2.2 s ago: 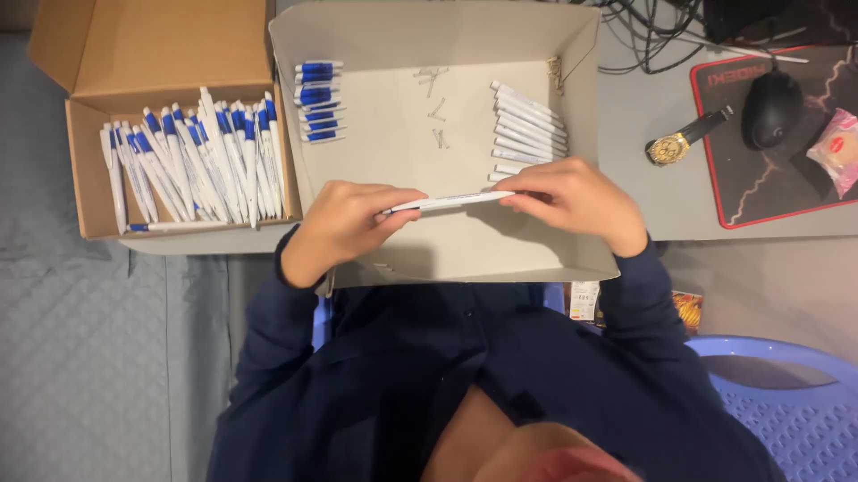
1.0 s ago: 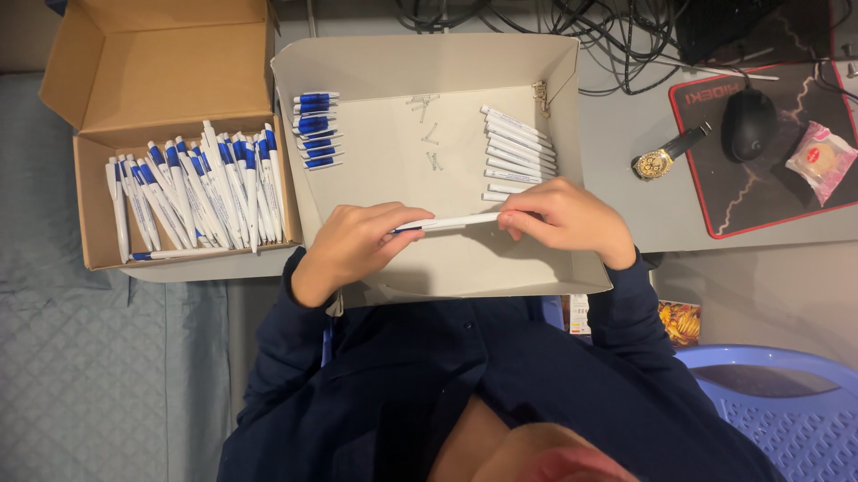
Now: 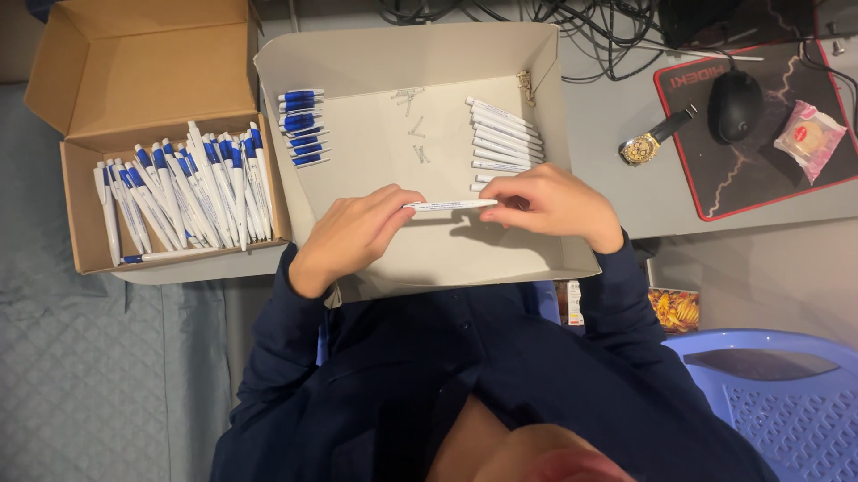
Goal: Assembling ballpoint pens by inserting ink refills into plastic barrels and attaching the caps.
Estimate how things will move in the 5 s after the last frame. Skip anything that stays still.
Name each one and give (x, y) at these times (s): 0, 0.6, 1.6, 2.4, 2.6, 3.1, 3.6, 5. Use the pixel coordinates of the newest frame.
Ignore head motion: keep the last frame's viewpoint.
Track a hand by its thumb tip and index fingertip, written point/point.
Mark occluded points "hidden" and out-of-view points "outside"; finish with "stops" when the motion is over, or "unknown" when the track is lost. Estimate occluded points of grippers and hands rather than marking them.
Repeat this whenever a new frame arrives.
right hand: (487, 214)/(489, 215) (485, 208)/(488, 216) (483, 206)/(499, 221) (484, 207)/(501, 226) (484, 217)/(487, 216) (482, 213)/(496, 225) (480, 207)/(505, 227) (482, 215)/(495, 226)

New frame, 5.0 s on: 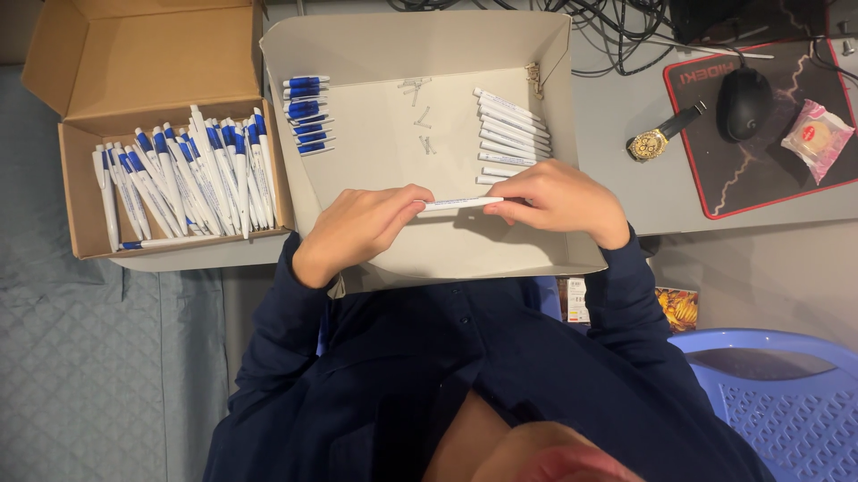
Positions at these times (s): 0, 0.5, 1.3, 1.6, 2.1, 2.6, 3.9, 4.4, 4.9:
right hand: (489, 207)/(501, 218) (489, 208)/(501, 223) (490, 212)/(492, 214) (486, 209)/(495, 215) (490, 207)/(478, 217) (487, 210)/(488, 214) stops

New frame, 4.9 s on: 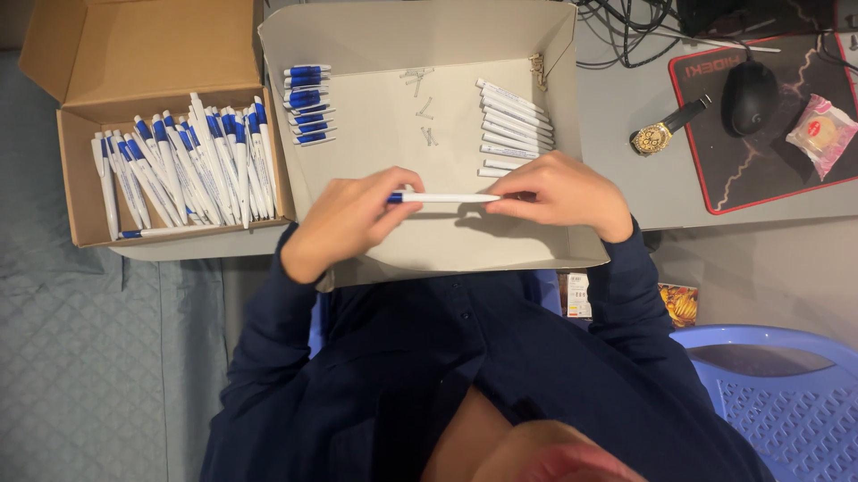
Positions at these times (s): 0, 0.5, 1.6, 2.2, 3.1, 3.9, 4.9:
white pen with blue cap: (440, 198) (165, 126) hidden hidden hidden hidden hidden
thin white ink refill: hidden hidden hidden hidden (406, 267) hidden (424, 201)
left hand: (413, 210)/(418, 187) (154, 99)/(171, 135) (349, 152)/(323, 171) (373, 255)/(373, 252) (401, 260)/(410, 264) (380, 251)/(375, 264) (433, 210)/(428, 211)

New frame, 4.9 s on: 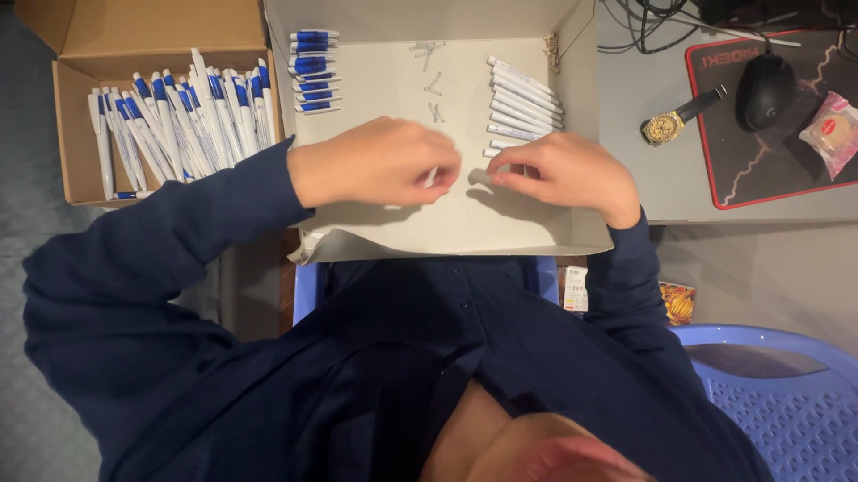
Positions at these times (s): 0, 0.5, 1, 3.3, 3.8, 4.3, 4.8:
thin white ink refill: (432, 175) (470, 153) (475, 158) (502, 148) stops
left hand: (440, 185)/(435, 186) (480, 159)/(478, 160) (481, 158)/(479, 154) unknown
right hand: (499, 178)/(495, 174) (504, 175)/(499, 182) (509, 176)/(507, 186) (514, 177)/(524, 178) (512, 171)/(523, 178) stops

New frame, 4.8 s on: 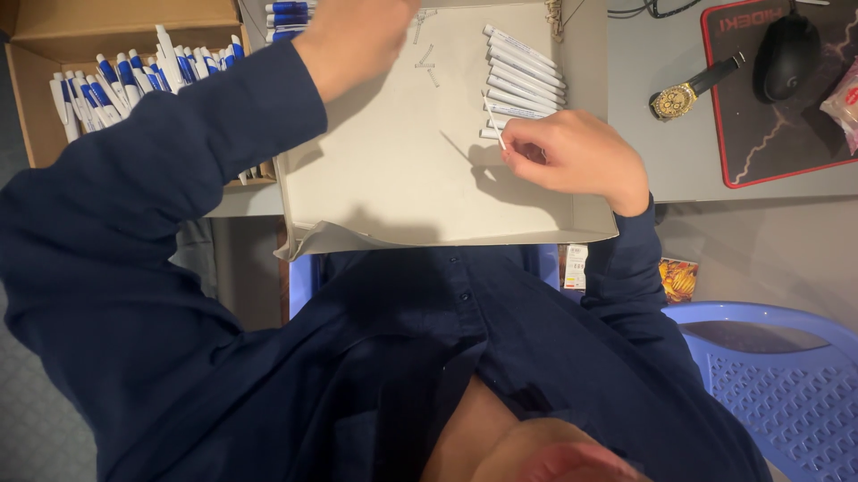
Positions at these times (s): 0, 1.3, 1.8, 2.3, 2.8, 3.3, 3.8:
thin white ink refill: (497, 130) (491, 115) (489, 118) (501, 131) (448, 84) (403, 100) (402, 72)
white plastic pen barrel: (519, 47) (519, 47) (519, 47) (519, 47) (519, 47) (519, 47) (503, 25)
left hand: (379, 27)/(393, 21) (456, 63)/(455, 71) (466, 83)/(466, 88) (508, 122)/(507, 116) (458, 90)/(462, 93) (394, 107)/(409, 98) (389, 72)/(391, 75)
right hand: (512, 152)/(524, 162) (513, 144)/(523, 153) (511, 145)/(522, 153) (510, 147)/(514, 157) (519, 49)/(513, 63) (499, 33)/(508, 25) (489, 29)/(506, 31)

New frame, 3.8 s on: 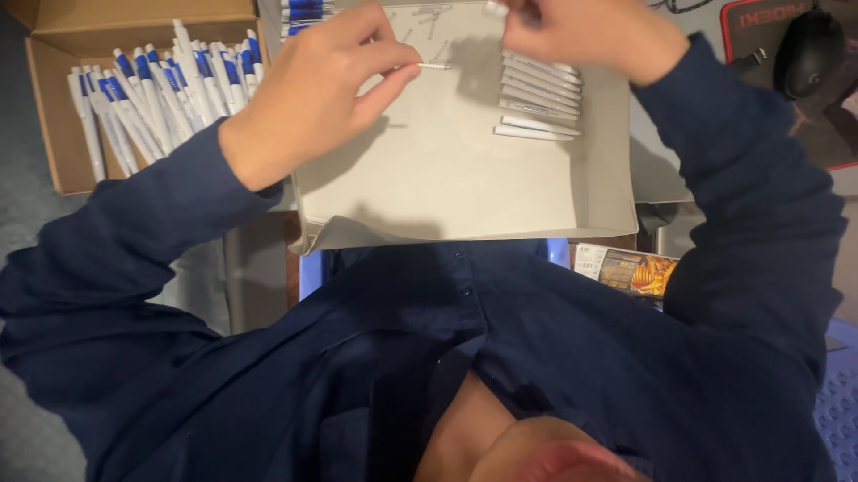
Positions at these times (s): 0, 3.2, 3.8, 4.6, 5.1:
white plastic pen barrel: (523, 19) (440, 120) (452, 121) stops
left hand: (410, 65)/(411, 68) (434, 118)/(420, 110) (457, 129)/(436, 113) (458, 129)/(430, 122) (429, 102)/(411, 92)
right hand: (509, 23)/(526, 25) (516, 29)/(552, 42) (474, 104)/(470, 107) (459, 117)/(462, 119) (458, 104)/(461, 107)

